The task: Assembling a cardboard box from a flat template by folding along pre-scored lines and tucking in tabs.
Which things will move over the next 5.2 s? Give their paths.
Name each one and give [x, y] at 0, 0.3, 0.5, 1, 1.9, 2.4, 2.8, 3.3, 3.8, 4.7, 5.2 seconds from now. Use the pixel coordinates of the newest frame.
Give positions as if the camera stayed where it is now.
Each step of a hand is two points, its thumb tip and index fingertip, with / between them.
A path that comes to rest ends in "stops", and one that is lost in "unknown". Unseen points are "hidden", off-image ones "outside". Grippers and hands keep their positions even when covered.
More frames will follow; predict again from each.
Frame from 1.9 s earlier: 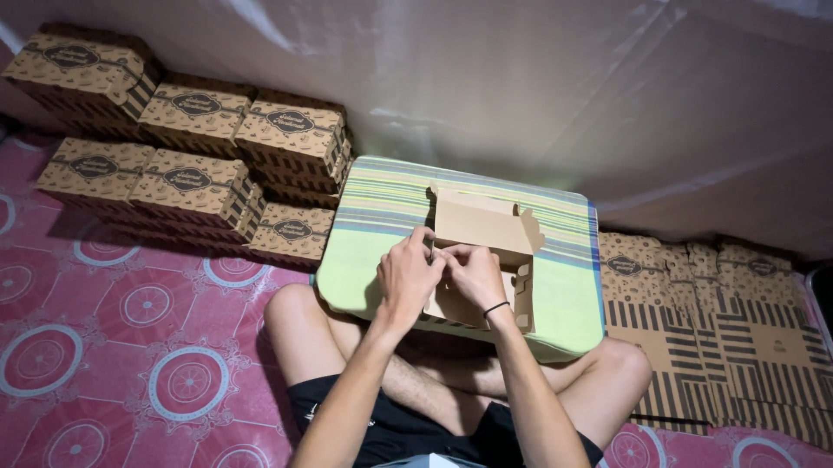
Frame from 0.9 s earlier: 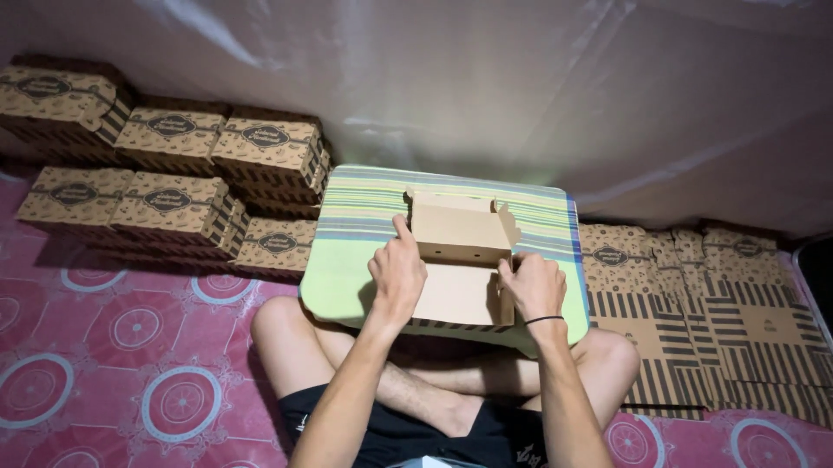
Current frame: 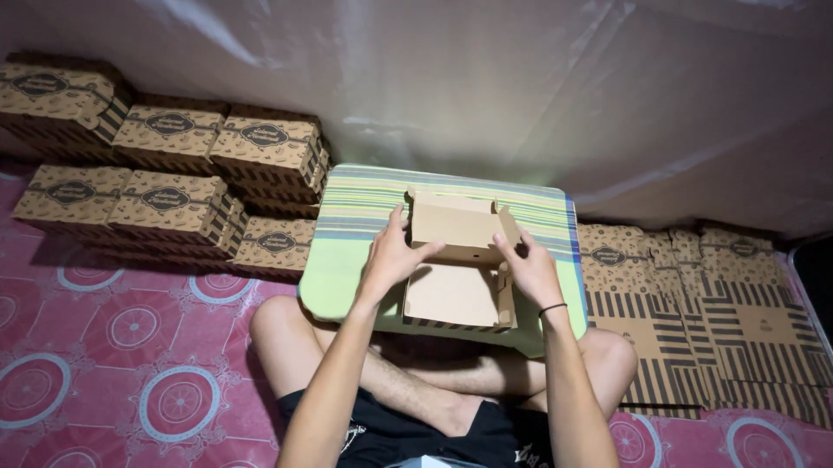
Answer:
brown printed cardboard box: [459, 259] [464, 253] [467, 250] [468, 256] [469, 260] [469, 263] [470, 263] [473, 264] [445, 263] stops
left hand: [441, 245]/[402, 207] [430, 232]/[417, 209] [435, 209]/[407, 185] [407, 197]/[420, 174] [417, 209]/[423, 198] [411, 214]/[424, 200] [415, 214]/[427, 201] [461, 242]/[451, 253] [516, 241]/[506, 244] [511, 232]/[512, 238] [509, 236]/[510, 236]
right hand: [490, 236]/[513, 232] [514, 249]/[525, 214] [515, 238]/[540, 204] [532, 229]/[549, 206] [524, 231]/[544, 207] [544, 229]/[549, 221] [547, 228]/[549, 215] [545, 227]/[547, 212] [514, 237]/[515, 214] [515, 239]/[531, 211] [518, 238]/[530, 223]

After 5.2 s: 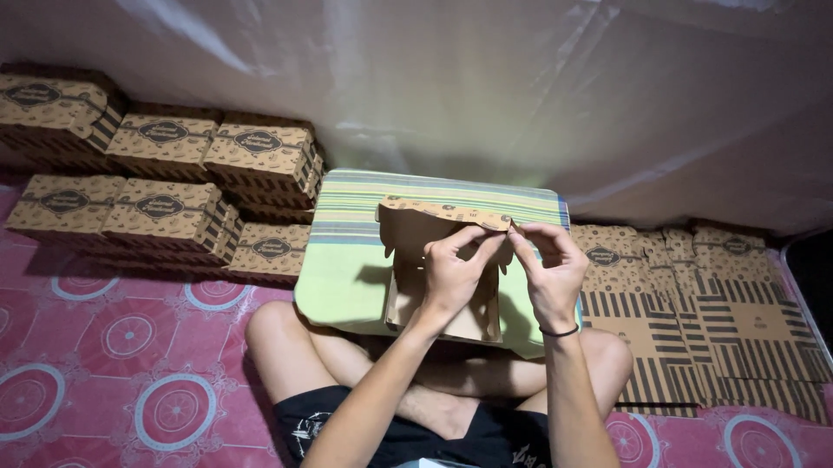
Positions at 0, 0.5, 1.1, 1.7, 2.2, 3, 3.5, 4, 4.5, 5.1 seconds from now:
brown printed cardboard box: [436, 264] [437, 264] [438, 261] [455, 267] stops
left hand: [501, 237]/[502, 237] [503, 242]/[501, 239] [506, 238]/[502, 236] [460, 247]/[470, 240] [402, 228]/[404, 215] [406, 232]/[407, 219] [404, 230]/[401, 224] [404, 245]/[404, 227] [409, 240]/[406, 223] [416, 242]/[403, 221]
right hand: [511, 239]/[522, 224] [512, 240]/[522, 230] [510, 243]/[514, 234] [523, 233]/[529, 224] [528, 235]/[541, 213] [532, 238]/[536, 220] [477, 257]/[493, 265] [406, 245]/[416, 238] [414, 240]/[420, 239] [426, 243]/[421, 243]

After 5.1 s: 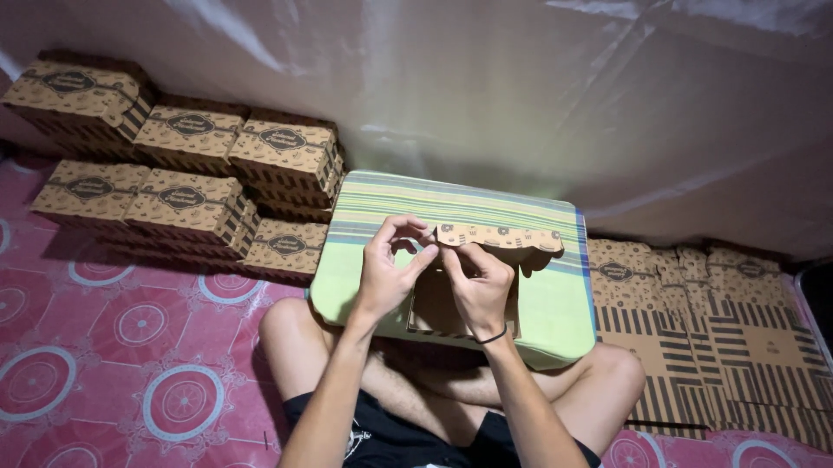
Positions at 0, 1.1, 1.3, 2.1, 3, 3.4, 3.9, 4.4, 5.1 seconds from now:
left hand: [438, 248]/[426, 227] [436, 241]/[420, 226] [440, 242]/[424, 226] [449, 250]/[433, 240] [422, 231]/[420, 223] [418, 232]/[427, 228] [416, 236]/[427, 204] [420, 238]/[428, 208] [419, 235]/[424, 213]
right hand: [448, 249]/[444, 250] [443, 253]/[445, 247] [445, 253]/[448, 248] [454, 253]/[453, 251] [528, 247]/[578, 230] [546, 249]/[548, 238] [553, 251]/[559, 226] [553, 254]/[554, 228] [550, 251]/[552, 226]

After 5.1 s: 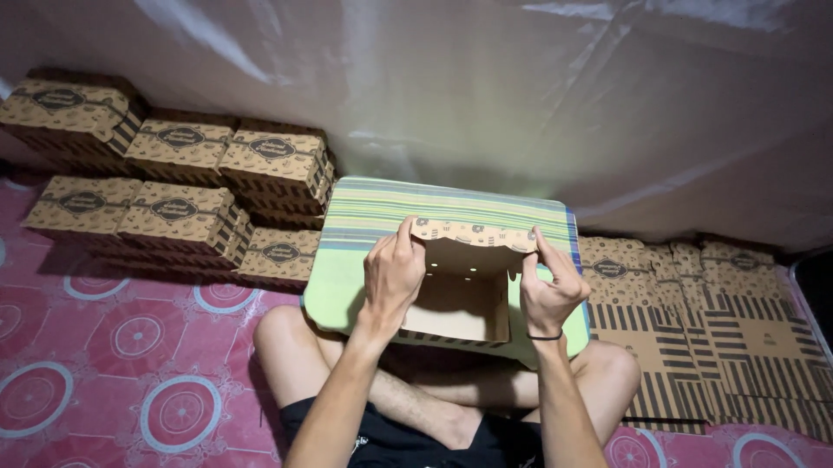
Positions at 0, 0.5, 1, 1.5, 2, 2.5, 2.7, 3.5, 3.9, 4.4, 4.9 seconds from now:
left hand: [408, 239]/[412, 217] [409, 246]/[417, 201] [387, 264]/[409, 226] [402, 250]/[420, 225] [405, 263]/[413, 229] [412, 302]/[424, 277] [414, 298]/[418, 278] [412, 306]/[412, 277] [417, 284]/[407, 271] stops
right hand: [537, 250]/[537, 225] [531, 249]/[536, 218] [524, 265]/[521, 255] [511, 268]/[510, 234] [516, 276]/[514, 241] [509, 313]/[506, 280] [512, 307]/[512, 278] [508, 315]/[513, 281] [508, 310]/[510, 277] stops

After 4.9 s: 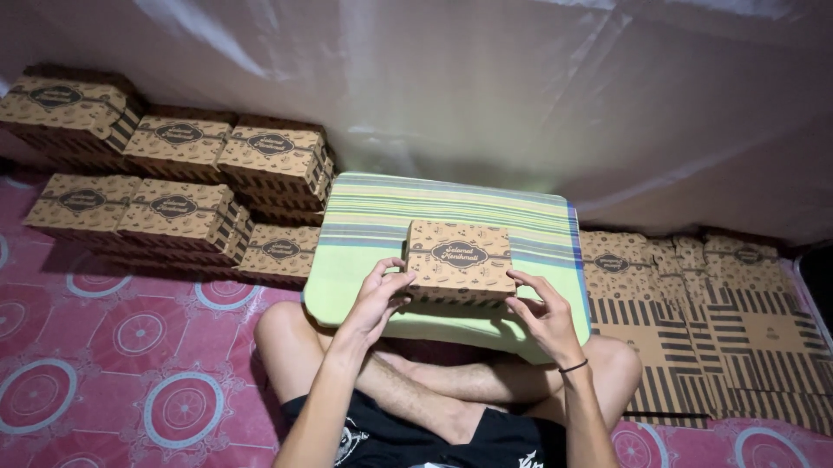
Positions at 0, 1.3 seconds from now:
left hand: [414, 273]/[405, 263] [426, 290]/[419, 275]

